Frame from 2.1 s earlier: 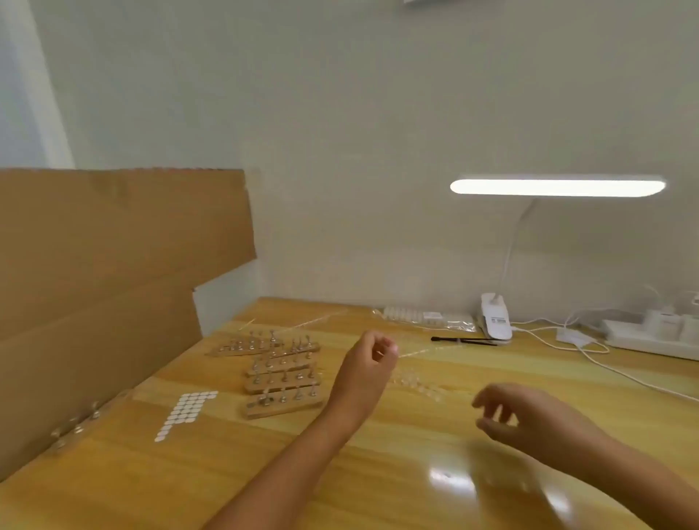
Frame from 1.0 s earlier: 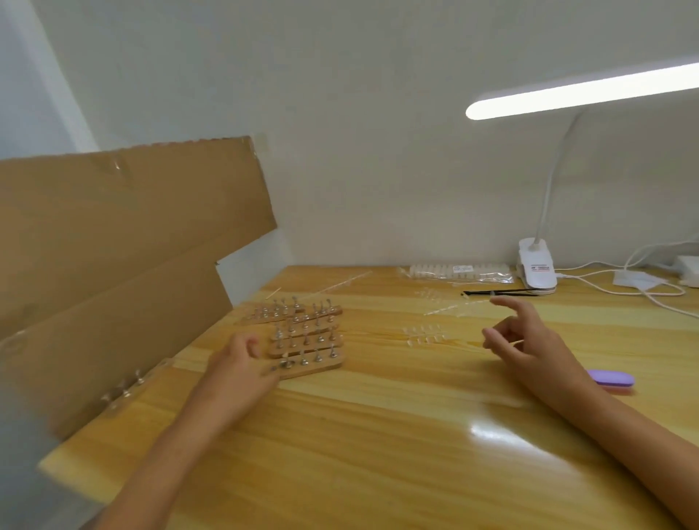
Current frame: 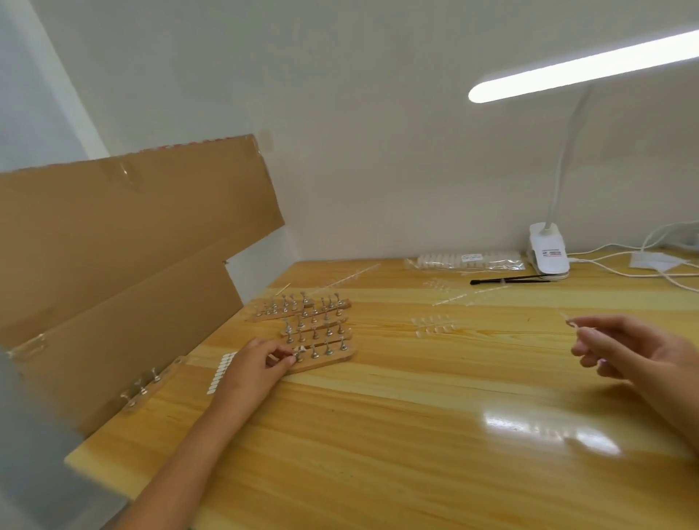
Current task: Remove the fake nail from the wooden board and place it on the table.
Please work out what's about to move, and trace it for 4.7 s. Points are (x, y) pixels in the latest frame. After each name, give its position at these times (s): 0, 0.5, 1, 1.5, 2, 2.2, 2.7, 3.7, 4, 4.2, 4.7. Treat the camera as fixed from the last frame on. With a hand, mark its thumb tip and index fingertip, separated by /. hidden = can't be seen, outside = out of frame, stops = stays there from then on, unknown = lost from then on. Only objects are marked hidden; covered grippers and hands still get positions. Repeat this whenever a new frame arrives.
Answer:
oval wooden nail stand: (317, 360) (363, 354) (458, 369) (455, 369) (549, 411) (569, 418) stops
clear strip of fake nails: (566, 320) (567, 318) (566, 316) (569, 319) (555, 317) (543, 298) (580, 376) (578, 394) (595, 405) (574, 397) (536, 348)
small metal nail holder peg: hidden hidden hidden hidden (493, 397) (506, 406) stops
clear fake nail tip: hidden hidden hidden hidden hidden hidden hidden hidden (593, 348) (581, 372) (574, 353)
left hand: (293, 355)/(296, 351) (342, 345)/(344, 344) (424, 356)/(427, 354) (416, 362)/(415, 354) (508, 427)/(508, 358) (520, 325)/(512, 290) (577, 383)/(566, 375) (560, 369)/(563, 380) (560, 370)/(565, 382) (539, 352)/(556, 373) (543, 334)/(542, 356)
right hand: (589, 337)/(567, 322) (586, 334)/(569, 322) (584, 333)/(570, 321) (585, 332)/(570, 320) (582, 342)/(578, 307) (578, 317)/(573, 286) (579, 349)/(569, 337) (562, 366)/(565, 369) (590, 344)/(584, 355) (590, 359)/(580, 358) (582, 363)/(566, 340)

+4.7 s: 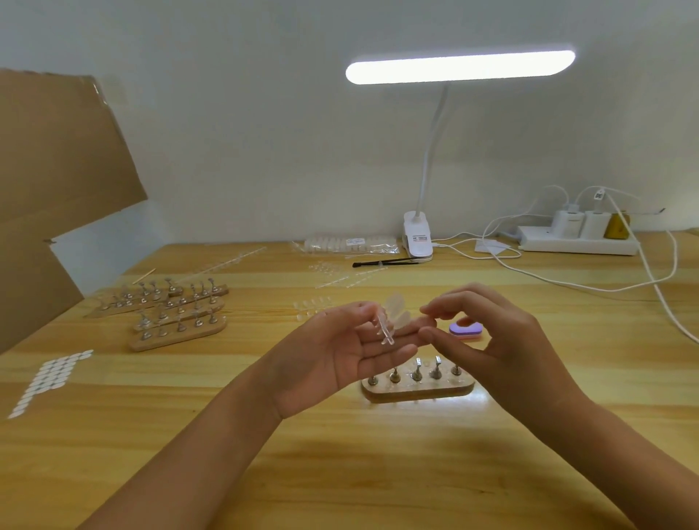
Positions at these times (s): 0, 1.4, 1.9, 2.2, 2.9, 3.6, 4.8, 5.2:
clear strip of fake nails: (390, 320) (317, 260) (326, 269) (352, 278) (392, 328) (397, 341) (349, 295) (356, 298)
clear fake nail tip: (424, 322) (370, 368) stops
clear fake nail tip: hidden hidden hidden hidden hidden (399, 318) (393, 356) (393, 365)
left hand: (397, 306)/(397, 328) (314, 278)/(312, 286) (320, 281)/(319, 288) (326, 280)/(336, 291) (375, 314)/(382, 329) (365, 304)/(368, 327) (327, 284)/(327, 304) (333, 285)/(333, 305)
right hand: (429, 331)/(420, 312) (359, 368)/(372, 356) (355, 368)/(368, 358) (383, 338)/(381, 319) (391, 318)/(400, 312) (419, 299)/(412, 301) (388, 362)/(394, 351) (385, 371)/(393, 360)

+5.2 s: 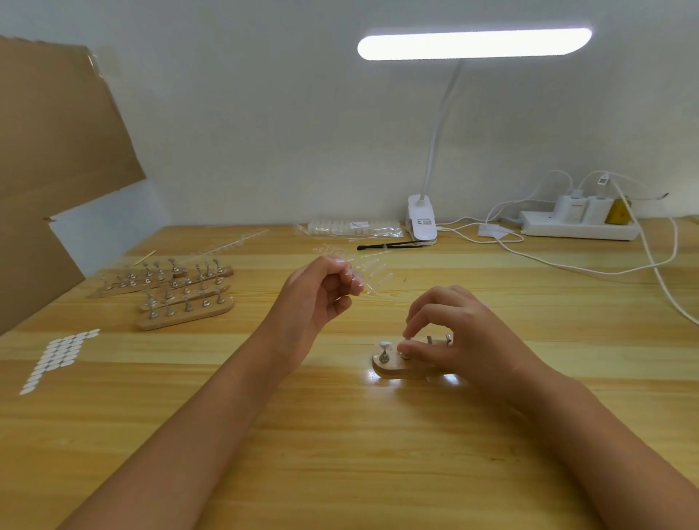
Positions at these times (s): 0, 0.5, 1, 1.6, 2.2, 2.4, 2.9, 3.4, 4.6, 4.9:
clear strip of fake nails: (371, 275) (391, 286) (407, 308) (405, 297) (417, 312) (415, 313) (400, 300) (379, 287) (393, 299) (397, 301)
clear fake nail tip: hidden hidden hidden hidden (431, 298) (429, 302) (421, 293) (444, 314) (429, 339) (431, 339)
left hand: (347, 263)/(349, 282) (364, 269)/(373, 287) (386, 283)/(393, 301) (386, 274)/(389, 285) (385, 279)/(394, 299) (388, 281)/(394, 302) (378, 278)/(389, 293) (349, 270)/(358, 289) (363, 281)/(370, 296) (369, 281)/(380, 298)
right hand: (398, 347)/(404, 338) (410, 311)/(411, 321) (412, 294)/(415, 293) (415, 286)/(417, 290) (428, 276)/(431, 283) (423, 283)/(428, 285) (415, 297)/(404, 282) (447, 324)/(444, 316) (428, 349)/(419, 333) (461, 288)/(441, 282)

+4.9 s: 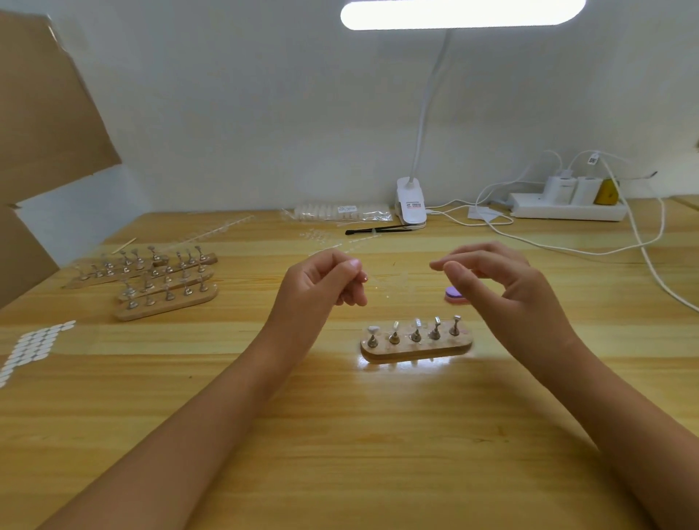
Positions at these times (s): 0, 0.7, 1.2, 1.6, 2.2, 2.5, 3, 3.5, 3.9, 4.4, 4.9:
clear strip of fake nails: (384, 284) (401, 297) (410, 291) (411, 295) (413, 299) (412, 298) (409, 295) (410, 297) (388, 272) stops
clear fake nail tip: hidden hidden hidden (439, 269) (426, 288) (423, 285) (424, 285) (425, 287) (438, 284) (435, 315) (436, 318)
left hand: (356, 264)/(367, 282) (376, 274)/(381, 298) (389, 270)/(391, 272) (396, 275)/(404, 293) (393, 283)/(409, 302) (395, 283)/(406, 307) (392, 277)/(403, 301) (399, 277)/(402, 301) (353, 253)/(364, 269) (354, 255)/(370, 270) (355, 255)/(370, 271)
right hand: (449, 268)/(429, 264) (416, 303)/(429, 300) (432, 291)/(424, 291) (447, 278)/(438, 277) (432, 295)/(421, 288) (429, 291)/(423, 279) (437, 290)/(416, 277) (433, 297)/(418, 279) (444, 300)/(431, 279) (437, 323)/(426, 315) (435, 327)/(426, 319)

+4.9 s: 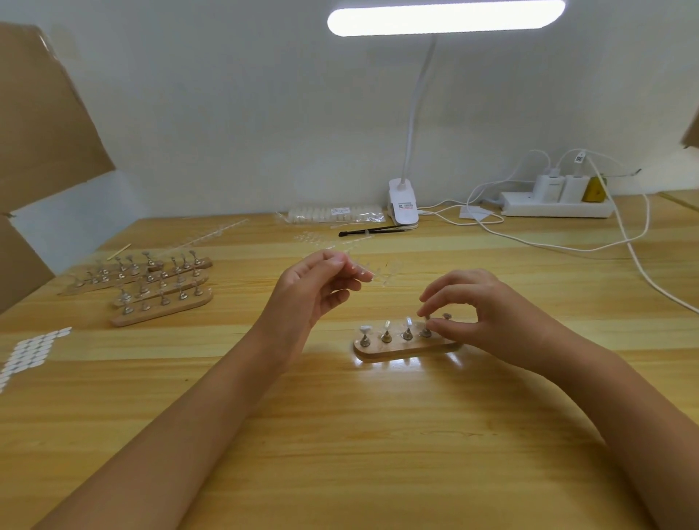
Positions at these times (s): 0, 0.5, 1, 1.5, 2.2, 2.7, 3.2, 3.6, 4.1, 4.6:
clear strip of fake nails: (377, 273) (388, 282) (396, 292) (386, 276) (370, 265) hidden hidden hidden hidden hidden
clear fake nail tip: hidden hidden hidden (418, 284) (457, 257) (450, 254) (404, 284) (407, 288) (409, 286) (447, 308)
left hand: (345, 256)/(359, 272) (351, 261)/(367, 277) (361, 270)/(376, 286) (367, 263)/(378, 271) (357, 251)/(368, 262) (330, 223)/(321, 210) (400, 274)/(408, 280) (407, 287)/(413, 287) (397, 279)/(406, 286) (416, 340)/(410, 304)
right hand: (425, 326)/(416, 318) (427, 305)/(413, 297) (416, 292)/(421, 290) (424, 284)/(423, 286) (471, 253)/(466, 244) (466, 258)/(452, 244) (409, 301)/(406, 286) (412, 298)/(408, 284) (414, 300)/(411, 281) (455, 313)/(448, 309)

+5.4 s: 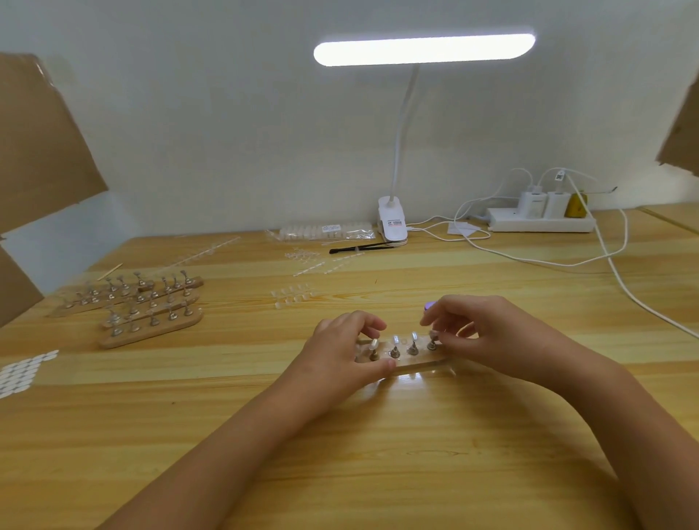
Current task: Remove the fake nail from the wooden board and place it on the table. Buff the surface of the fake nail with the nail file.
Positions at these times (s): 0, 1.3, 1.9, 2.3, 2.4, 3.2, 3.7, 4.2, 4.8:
oval wooden nail stand: (402, 358) (395, 357) (395, 357) (395, 357) (395, 357) (396, 356) (405, 384) stops
pink and purple nail buffer: (429, 306) (429, 306) (439, 275) (443, 271) (448, 269) (454, 277) (452, 274) (418, 285) (392, 309)
small metal nail holder peg: hidden (352, 357) (349, 354) (335, 305) (345, 312) (340, 327) (351, 298) (369, 300) hidden
clear fake nail tip: hidden (350, 347) (349, 344) (335, 298) (347, 305) (343, 321) (352, 291) (367, 293) (375, 304)
clear fake nail tip: (375, 343) (375, 343) (375, 343) (375, 343) (375, 343) (374, 342) (379, 370) stops
clear fake nail tip: (395, 340) (395, 340) (395, 340) (395, 340) (395, 340) (395, 338) (404, 368) stops
clear fake nail tip: (414, 337) (414, 337) (414, 337) (414, 337) (414, 337) (413, 335) (426, 367) stops
clear fake nail tip: (433, 332) (433, 334) (433, 334) (433, 334) (433, 334) (432, 332) (448, 368) stops
left hand: (395, 358)/(389, 323) (353, 370)/(355, 349) (358, 356)/(352, 351) (344, 312)/(336, 307) (350, 317)/(347, 306) (345, 330)/(341, 327) (364, 309)/(356, 301) (363, 288)/(377, 290) (380, 305)/(384, 297)
right hand: (436, 337)/(422, 329) (456, 301)/(452, 294) (449, 277)/(442, 264) (448, 274)/(433, 266) (454, 271)/(439, 264) (457, 278)/(427, 279) (453, 280)/(428, 273) (428, 292)/(407, 278) (400, 318)/(392, 298)

